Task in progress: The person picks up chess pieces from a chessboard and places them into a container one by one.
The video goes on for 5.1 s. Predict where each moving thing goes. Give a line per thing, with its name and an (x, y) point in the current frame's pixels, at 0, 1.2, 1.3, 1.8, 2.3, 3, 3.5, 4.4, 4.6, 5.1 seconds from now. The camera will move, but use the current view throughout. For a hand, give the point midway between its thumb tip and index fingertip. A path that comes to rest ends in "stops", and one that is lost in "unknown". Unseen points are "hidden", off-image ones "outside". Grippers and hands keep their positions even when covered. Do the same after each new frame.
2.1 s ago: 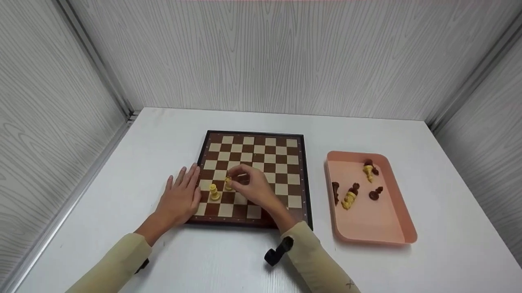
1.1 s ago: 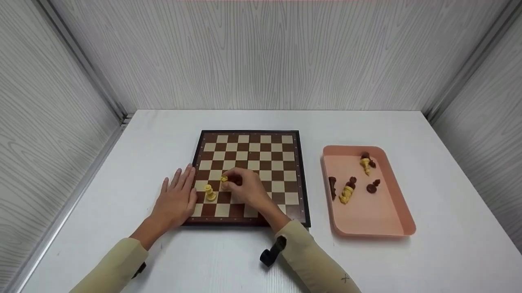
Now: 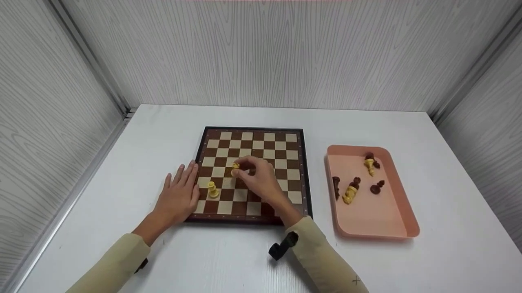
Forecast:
small cream chess piece: (235, 171) (282, 149) (287, 148) (312, 155) (339, 157) (351, 161) (362, 173) stops
right hand: (231, 163) (280, 142) (283, 142) (310, 147) (337, 150) (348, 153) (347, 155) (318, 156) (307, 158) (275, 165)

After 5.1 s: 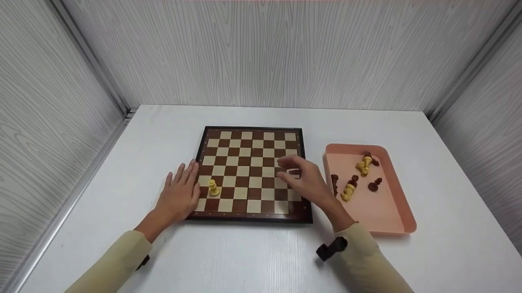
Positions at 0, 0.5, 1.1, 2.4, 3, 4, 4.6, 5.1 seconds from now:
tall cream chess piece: (214, 188) (214, 188) (214, 188) (213, 189) (214, 186) (239, 177) (263, 174) (289, 173)
right hand: (275, 163) (251, 168) (229, 173) (208, 181) (209, 179) (234, 172) (259, 169) (285, 168)

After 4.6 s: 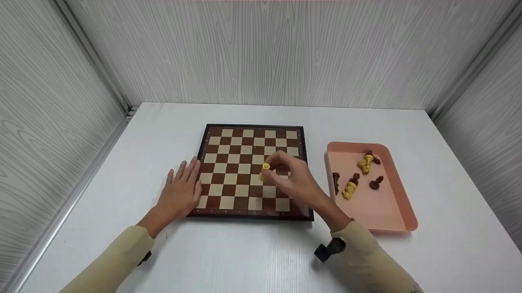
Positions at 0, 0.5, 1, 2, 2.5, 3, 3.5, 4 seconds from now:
tall cream chess piece: (264, 172) (290, 170) (326, 171) (370, 162) (370, 172) (370, 178) (370, 182) (376, 195)
right hand: (261, 166) (287, 165) (323, 165) (367, 159) (368, 168) (368, 173) stops

